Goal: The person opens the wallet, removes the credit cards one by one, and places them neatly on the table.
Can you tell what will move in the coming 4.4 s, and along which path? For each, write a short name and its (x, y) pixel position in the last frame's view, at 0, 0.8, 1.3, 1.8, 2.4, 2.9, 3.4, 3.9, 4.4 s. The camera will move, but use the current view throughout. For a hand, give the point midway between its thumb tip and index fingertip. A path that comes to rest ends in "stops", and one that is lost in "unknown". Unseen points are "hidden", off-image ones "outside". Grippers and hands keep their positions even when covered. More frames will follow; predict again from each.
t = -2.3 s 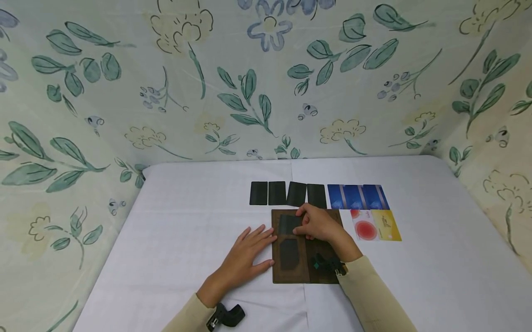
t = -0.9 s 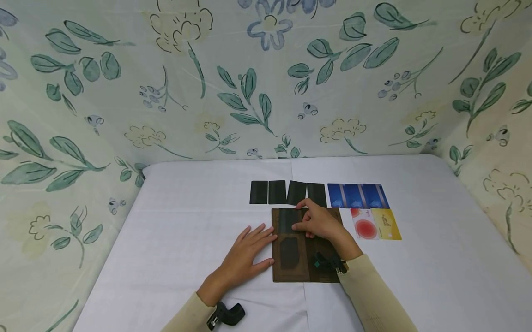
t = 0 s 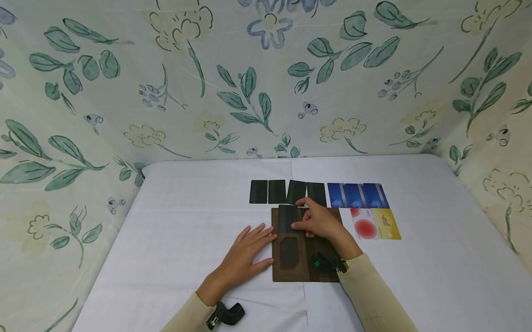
black card: (288, 219) (287, 218) (288, 213) (289, 213) (295, 202) (305, 185) (306, 173) (299, 168) (298, 170)
right hand: (298, 215) (297, 214) (299, 210) (301, 214) (305, 210) (317, 198) (318, 180) (312, 174) (312, 178)

